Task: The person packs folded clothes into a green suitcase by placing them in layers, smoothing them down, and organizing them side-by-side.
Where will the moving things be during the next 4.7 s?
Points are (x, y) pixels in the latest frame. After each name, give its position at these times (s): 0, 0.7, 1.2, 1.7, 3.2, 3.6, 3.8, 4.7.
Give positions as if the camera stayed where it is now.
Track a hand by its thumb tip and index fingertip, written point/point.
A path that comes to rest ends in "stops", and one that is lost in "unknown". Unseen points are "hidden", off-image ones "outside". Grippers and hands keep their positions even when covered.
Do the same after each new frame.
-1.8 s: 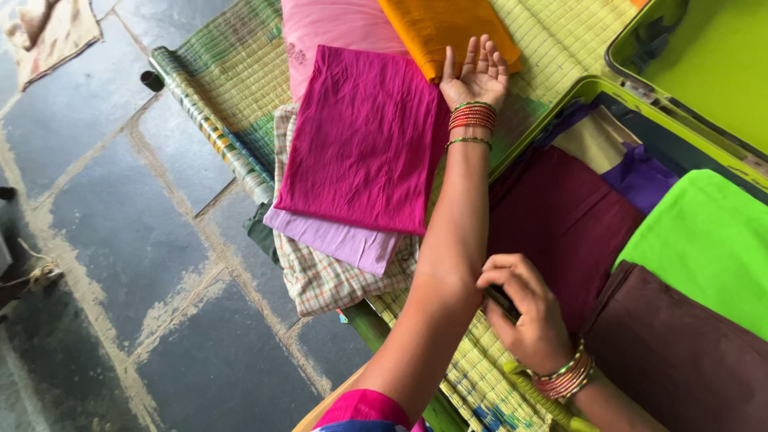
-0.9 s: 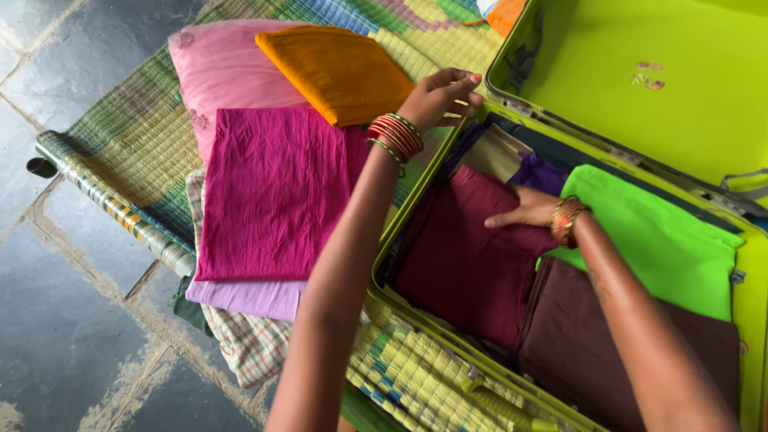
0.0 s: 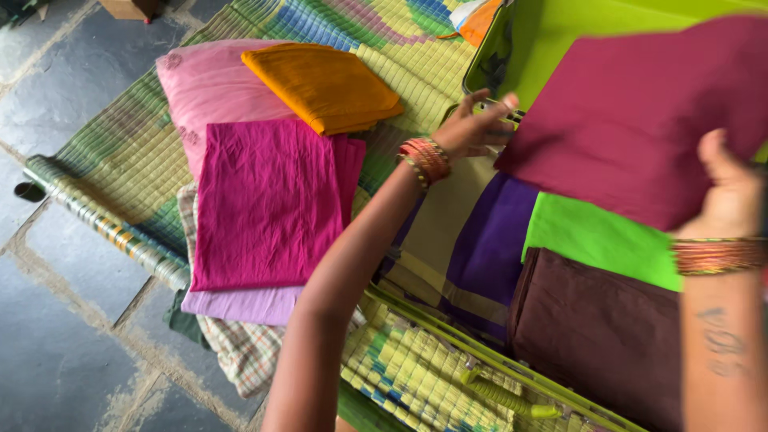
maroon folded cloth: (630, 120) (513, 181) (512, 188) (506, 192) (556, 238) stops
left hand: (504, 105)/(483, 95) (451, 173)/(449, 136) (471, 177)/(470, 149) (482, 226)/(473, 162) (555, 277)/(559, 240) (701, 422)/(733, 394) outside outside
right hand: (709, 133)/(688, 121) (547, 227)/(562, 215) (534, 213)/(547, 171) (500, 206)/(514, 179) (585, 355)/(596, 313) outside outside outside

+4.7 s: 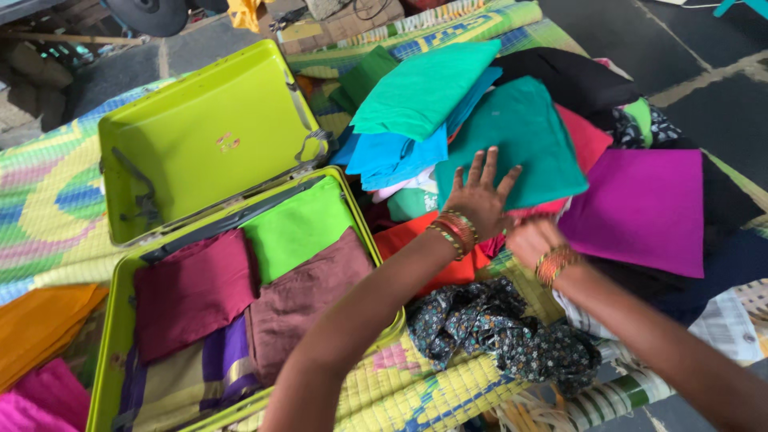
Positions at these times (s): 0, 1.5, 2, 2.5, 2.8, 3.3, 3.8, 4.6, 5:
bright green folded cloth with a tassel: hidden (517, 303) (170, 281) (203, 379) (214, 383) (207, 379) (206, 383) (199, 375) (199, 375)
dark teal folded cloth: (514, 146) (299, 237) stops
left hand: (516, 219)/(517, 162) (469, 253)/(483, 224) (154, 331)/(138, 301) (208, 422)/(222, 406) (236, 421)/(235, 417) outside/(219, 354) outside/(219, 354) outside/(221, 347) outside/(223, 347)
right hand: (521, 237)/(522, 232) (556, 301)/(556, 290) (250, 238)/(218, 246) (287, 326)/(272, 337) (288, 340)/(269, 347) (272, 411)/(256, 366) (239, 375)/(233, 342) (284, 252)/(300, 223) (251, 279)/(263, 248)

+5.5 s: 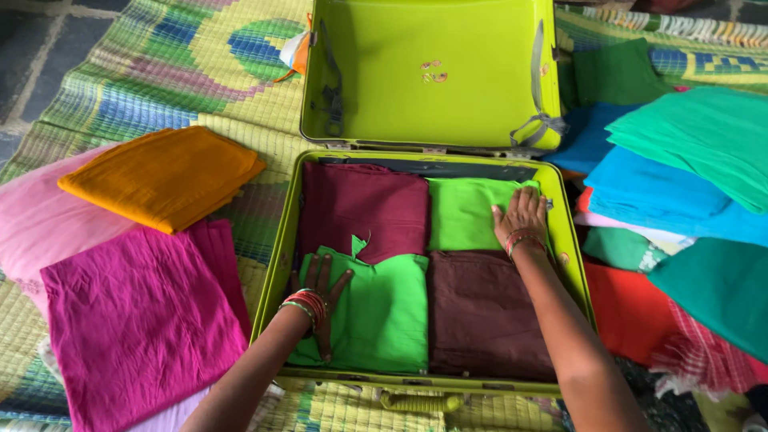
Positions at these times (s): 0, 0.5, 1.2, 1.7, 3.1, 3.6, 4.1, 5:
orange folded cloth: (164, 175) (164, 175) (164, 175) (175, 165) (525, 353) (519, 236) (489, 202) (485, 206)
left hand: (325, 357)/(349, 268) (333, 353)/(354, 265) (255, 235)/(238, 226) (165, 174)/(146, 183) (536, 424)/(539, 383) (409, 231)/(428, 217) (438, 200)/(419, 180) (503, 238)/(492, 197)
right hand: (492, 205)/(519, 184) (536, 338)/(528, 270) (442, 299)/(435, 271) (448, 284)/(442, 270) (581, 366)/(570, 344) (600, 284)/(577, 233) (558, 197)/(569, 173) (502, 212)/(518, 184)

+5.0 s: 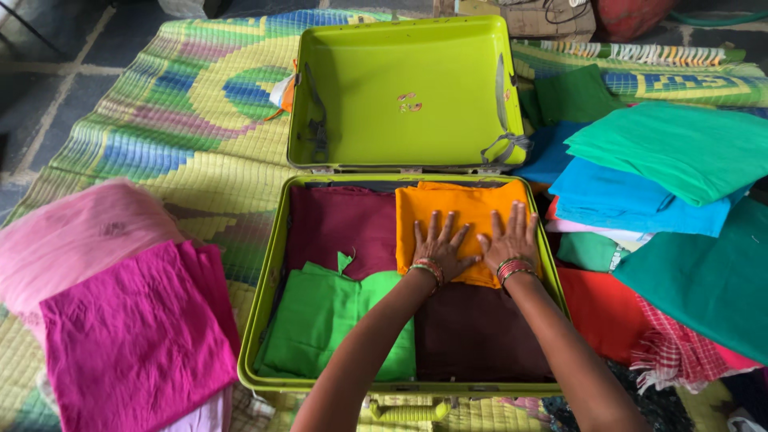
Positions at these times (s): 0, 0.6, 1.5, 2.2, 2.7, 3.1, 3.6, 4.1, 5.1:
left hand: (480, 258)/(468, 219) (481, 259)/(465, 223) (418, 227)/(401, 198) (470, 280)/(451, 231) (471, 283)/(450, 233) (408, 406)/(418, 352) (392, 390)/(405, 366) (396, 376)/(406, 358) (398, 373)/(406, 354)
right hand: (481, 234)/(493, 208) (483, 217)/(502, 192) (477, 242)/(486, 217) (529, 278)/(529, 278) (512, 284)/(517, 284) (507, 409)/(507, 366) (511, 394)/(512, 368) (503, 373)/(510, 358) (512, 377)/(506, 359)

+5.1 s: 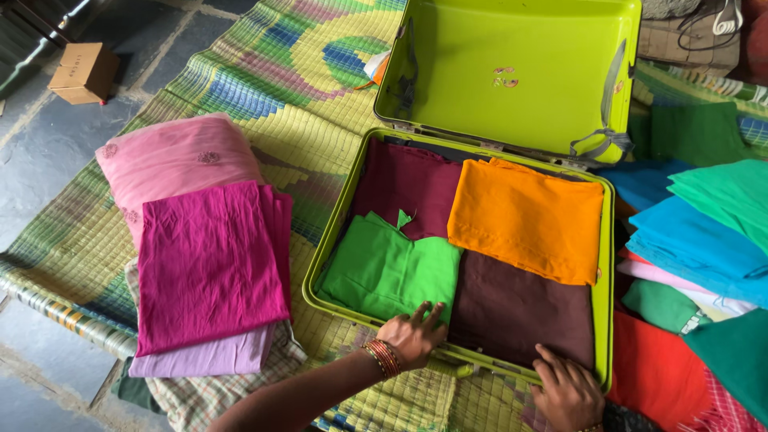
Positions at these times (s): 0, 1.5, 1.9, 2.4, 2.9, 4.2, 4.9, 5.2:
left hand: (427, 341)/(440, 326) (433, 343)/(419, 318) (356, 276)/(359, 267) (365, 274)/(360, 266) (450, 271)/(440, 252) (407, 183)/(384, 157) (436, 185)/(435, 175) (512, 180)/(510, 163)
right hand: (541, 382)/(539, 362) (439, 305)/(437, 297) (442, 308)/(443, 306) (466, 333)/(479, 331) (498, 345)/(515, 346) (500, 339)/(518, 341) stops

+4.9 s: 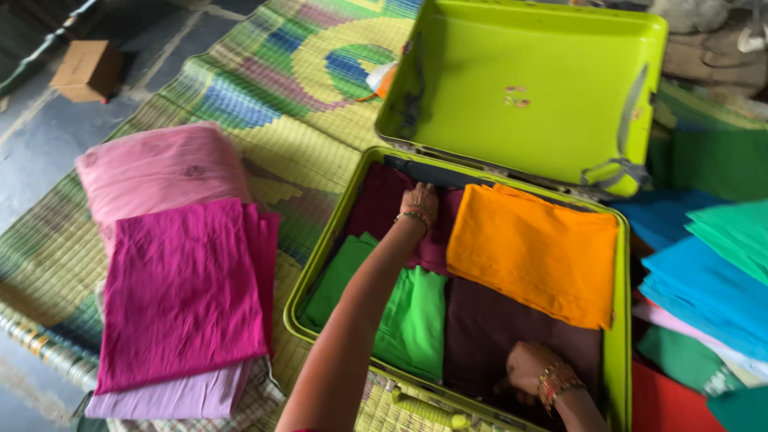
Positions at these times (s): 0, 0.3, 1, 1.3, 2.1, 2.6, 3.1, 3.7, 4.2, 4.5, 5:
dark teal folded cloth: (742, 412) (742, 412) (742, 412) (742, 412) (742, 412) outside outside (568, 360) (534, 391) (521, 363) (498, 350)
left hand: (433, 206)/(433, 196) (514, 206)/(513, 187) (588, 255)/(592, 224) (577, 320)/(592, 270) (555, 410)/(555, 348) outside/(553, 393) outside/(551, 394) (461, 367)/(496, 364) (491, 380)/(521, 372) (500, 368)/(528, 358) (476, 362)/(497, 349)
right hand: (497, 386)/(517, 391) (495, 386)/(516, 390) (494, 379)/(515, 382) (495, 379)/(518, 384) (601, 381)/(620, 377) outside outside (689, 410)/(715, 380) outside/(538, 370) (520, 420)/(564, 344) (582, 387)/(587, 345)

